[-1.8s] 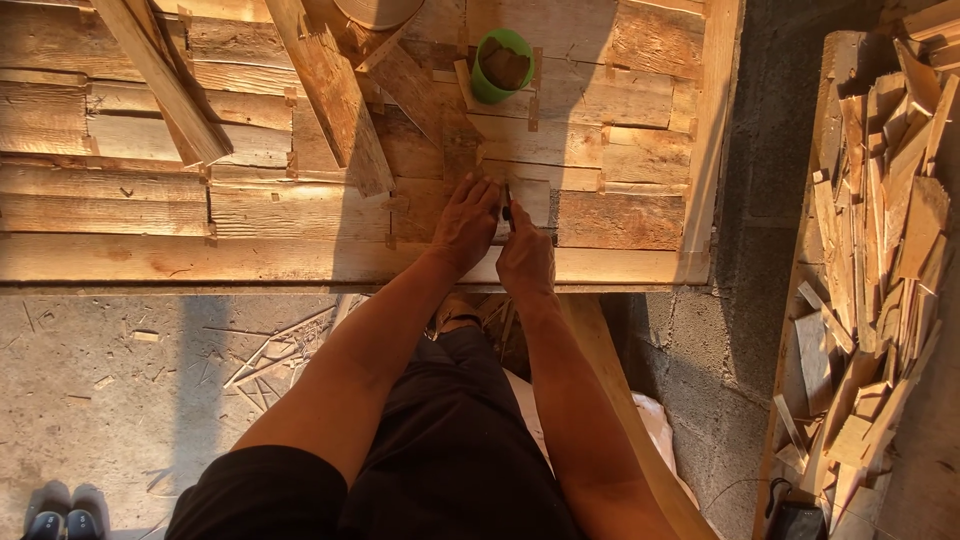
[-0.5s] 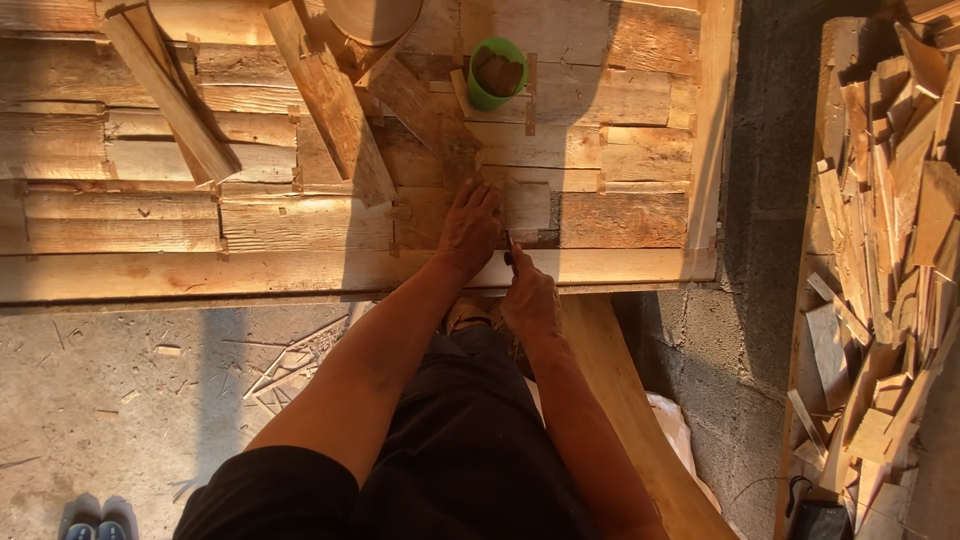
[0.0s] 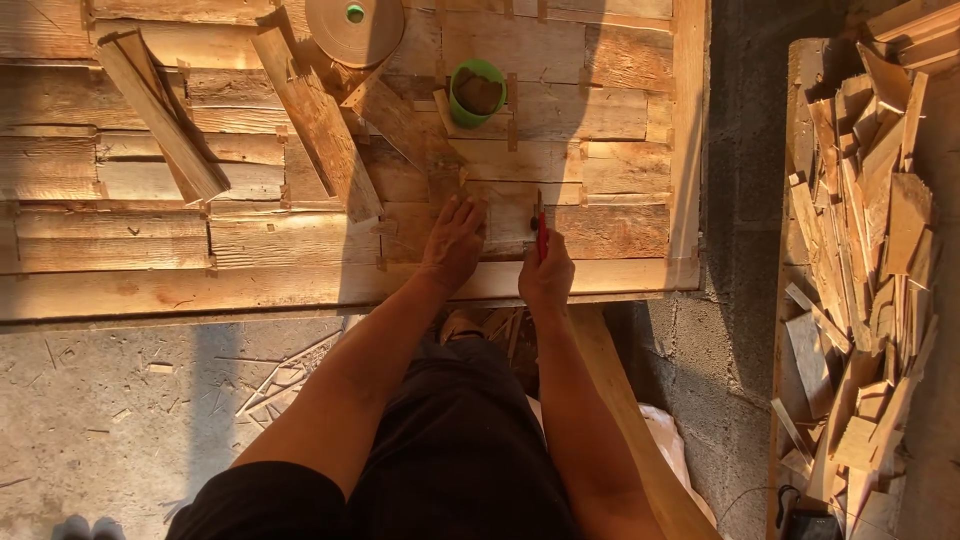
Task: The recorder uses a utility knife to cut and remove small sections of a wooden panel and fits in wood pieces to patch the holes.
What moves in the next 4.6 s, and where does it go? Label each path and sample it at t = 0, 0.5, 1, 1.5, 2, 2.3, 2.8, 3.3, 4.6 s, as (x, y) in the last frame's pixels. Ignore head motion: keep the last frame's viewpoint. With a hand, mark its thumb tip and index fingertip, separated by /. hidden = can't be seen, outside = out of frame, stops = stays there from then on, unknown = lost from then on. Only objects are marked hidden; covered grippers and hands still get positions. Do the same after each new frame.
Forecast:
red utility knife: (540, 235) (545, 212) (545, 217) (673, 207) (651, 213) (657, 224) stops
pale squarish wood offcut: (510, 222) (510, 222) (513, 221) (616, 192) stops
small rectangular wood patch: (477, 207) (477, 206) (479, 205) (488, 211) (488, 218) (503, 222) (540, 228) stops
left hand: (482, 227)/(480, 210) (478, 234)/(481, 215) (477, 233)/(486, 208) (489, 231)/(490, 220) (488, 227)/(461, 202) (484, 230)/(482, 219) (524, 245)/(523, 230) (525, 297)/(525, 275) (530, 304)/(526, 276)
right hand: (530, 244)/(540, 231) (535, 222)/(544, 212) (534, 229)/(543, 218) (650, 214)/(668, 214) (635, 224)/(669, 203) (615, 222)/(619, 210) (550, 230)/(549, 226) (551, 232)/(552, 230) (548, 223)/(550, 224)

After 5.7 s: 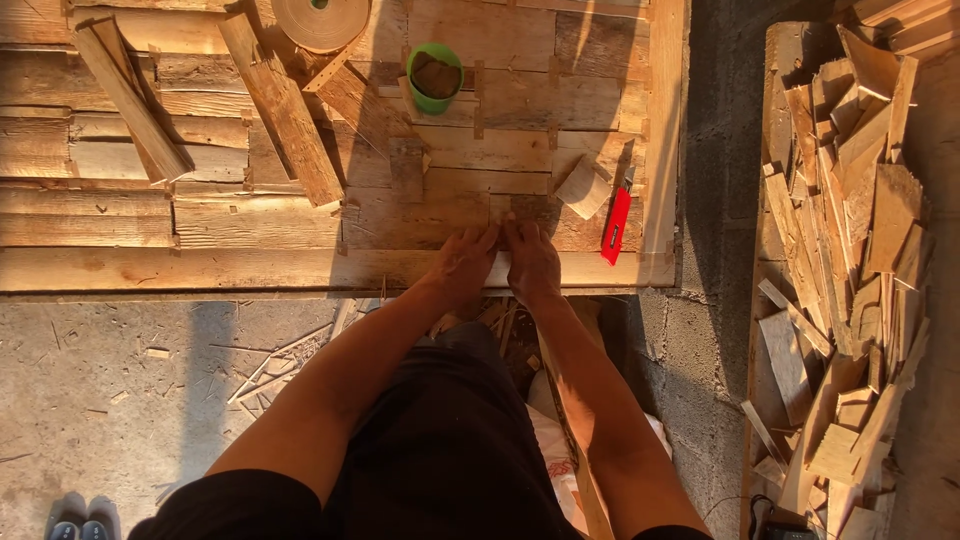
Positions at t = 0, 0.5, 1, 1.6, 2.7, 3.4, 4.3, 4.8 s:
red utility knife: (617, 220) (623, 204) (555, 242) (515, 241) (506, 234) (511, 230) (519, 259) (505, 249)
left hand: (485, 268)/(491, 250) (494, 249)/(498, 224) (496, 247)/(495, 229) (494, 245)/(500, 218) (490, 249)/(501, 226) (494, 243)/(495, 227) (491, 247)/(495, 233) (487, 253)/(497, 236)
right hand: (516, 255)/(508, 216) (609, 214)/(650, 200) (560, 253)/(555, 237) (520, 261)/(526, 228) (510, 269)/(524, 224) (516, 249)/(523, 217) (520, 274)/(527, 242) (504, 277)/(516, 240)

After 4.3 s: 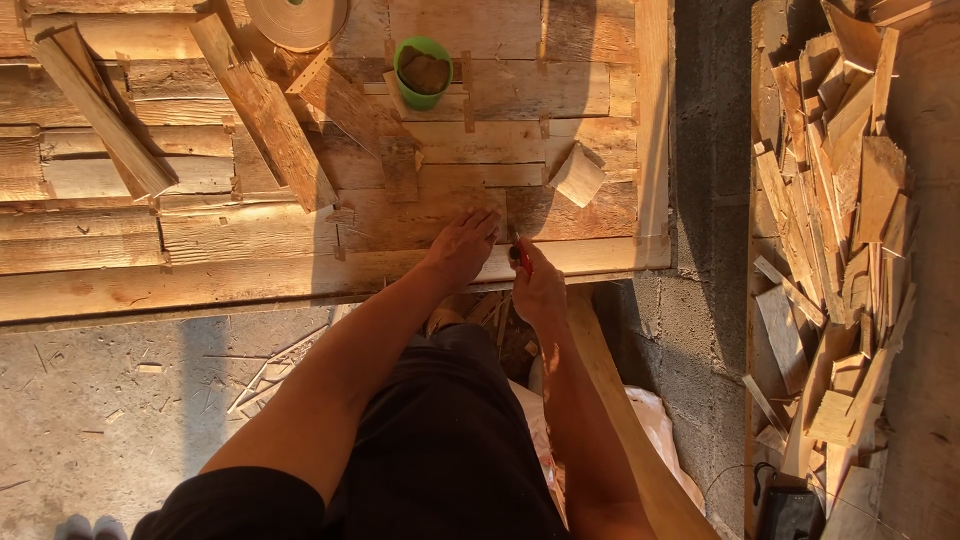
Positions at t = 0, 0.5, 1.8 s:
red utility knife: (521, 255) (506, 245) (615, 175)
left hand: (490, 244)/(492, 230) (487, 250)/(495, 232) (415, 183)/(383, 161)
right hand: (522, 269)/(525, 236) (506, 273)/(515, 235) (578, 189)/(613, 186)

